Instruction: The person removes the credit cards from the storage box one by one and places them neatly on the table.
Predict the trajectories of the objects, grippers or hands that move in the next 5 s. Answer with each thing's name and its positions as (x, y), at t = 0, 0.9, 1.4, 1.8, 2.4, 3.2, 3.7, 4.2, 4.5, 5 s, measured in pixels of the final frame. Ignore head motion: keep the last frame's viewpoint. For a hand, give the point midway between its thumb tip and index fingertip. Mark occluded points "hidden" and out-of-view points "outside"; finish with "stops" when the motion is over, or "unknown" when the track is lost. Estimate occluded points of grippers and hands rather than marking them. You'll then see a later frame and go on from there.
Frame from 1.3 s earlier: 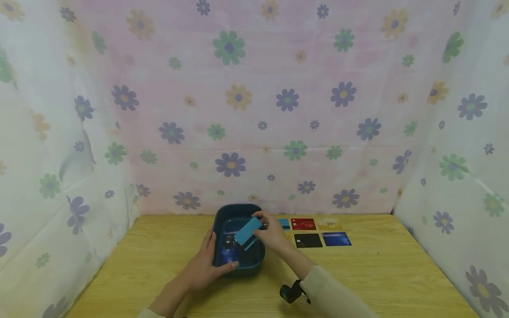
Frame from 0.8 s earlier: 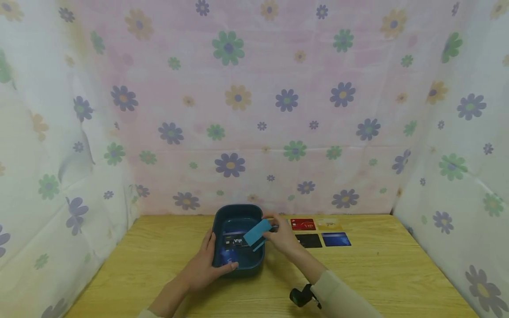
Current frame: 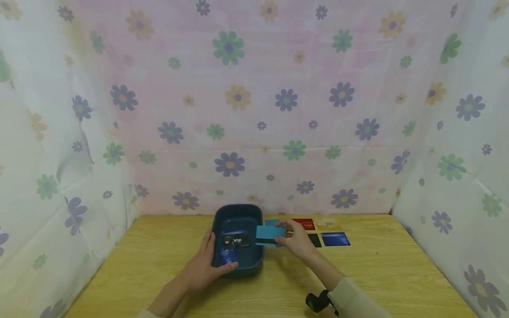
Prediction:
light blue card with black stripe: (270, 236) (283, 243) (281, 259) stops
right hand: (269, 233) (283, 240) (282, 255) (280, 258) (278, 258) (278, 261) (278, 259) (283, 254) (280, 252) (259, 242)

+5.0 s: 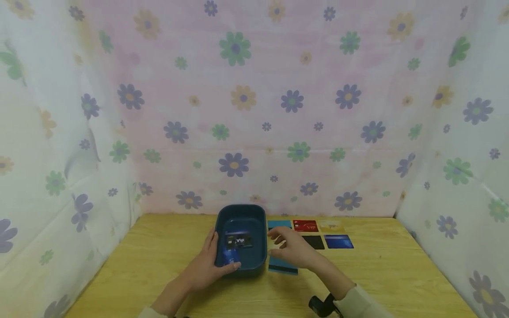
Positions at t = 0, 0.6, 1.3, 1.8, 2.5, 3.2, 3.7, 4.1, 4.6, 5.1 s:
black VIP card: (239, 241) (239, 241) (239, 241) (237, 240) (233, 241) (232, 240) (233, 240) (232, 238) stops
right hand: (262, 243) (237, 242) (237, 234) (239, 237) (235, 242) (237, 237) (236, 231) (233, 230) stops

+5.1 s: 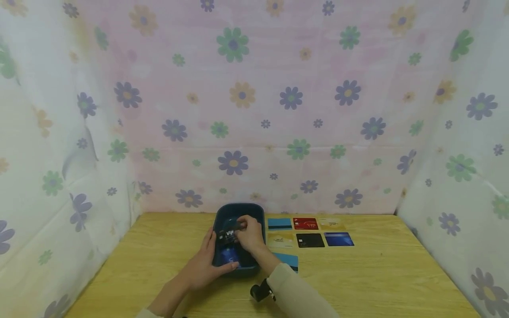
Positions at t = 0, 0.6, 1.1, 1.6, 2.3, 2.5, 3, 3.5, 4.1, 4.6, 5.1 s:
black VIP card: (230, 234) (237, 229) (248, 232) (254, 232) (263, 233) (268, 233) (280, 233) (295, 238) (305, 245) (316, 254) (315, 258)
right hand: (231, 227) (238, 222) (249, 224) (257, 225) (266, 229) (271, 229) (286, 229) (300, 233) (309, 240) (319, 247) (316, 254)

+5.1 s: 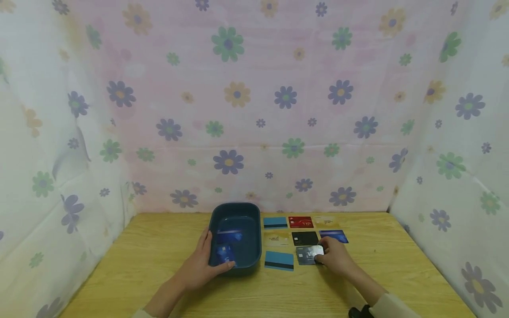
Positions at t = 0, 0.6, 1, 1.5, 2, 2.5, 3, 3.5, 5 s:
right hand: (311, 252) (311, 254) (311, 254) (309, 254) (308, 255) (286, 245) (255, 238) (242, 237) (231, 234)

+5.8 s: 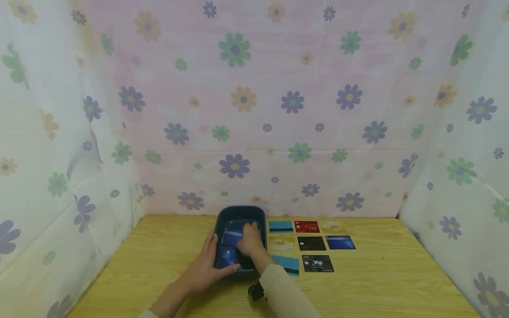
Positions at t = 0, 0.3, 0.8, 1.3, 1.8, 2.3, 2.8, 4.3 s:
dark blue card with pale stripe: (234, 238) (234, 234) (235, 233) (235, 231) (236, 225) (249, 228) (260, 233) (312, 241)
right hand: (236, 239) (236, 233) (237, 229) (237, 227) (239, 220) (251, 222) (262, 225) (315, 237)

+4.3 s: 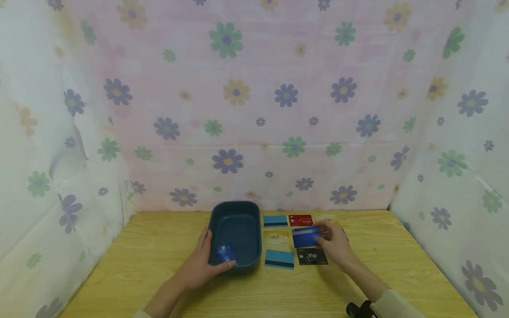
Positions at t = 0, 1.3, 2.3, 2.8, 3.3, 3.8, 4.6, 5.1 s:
dark blue card with pale stripe: (307, 237) (343, 252) stops
right hand: (310, 232) (345, 245) (340, 250) (341, 250) (325, 241) (291, 241) (248, 235) (228, 241)

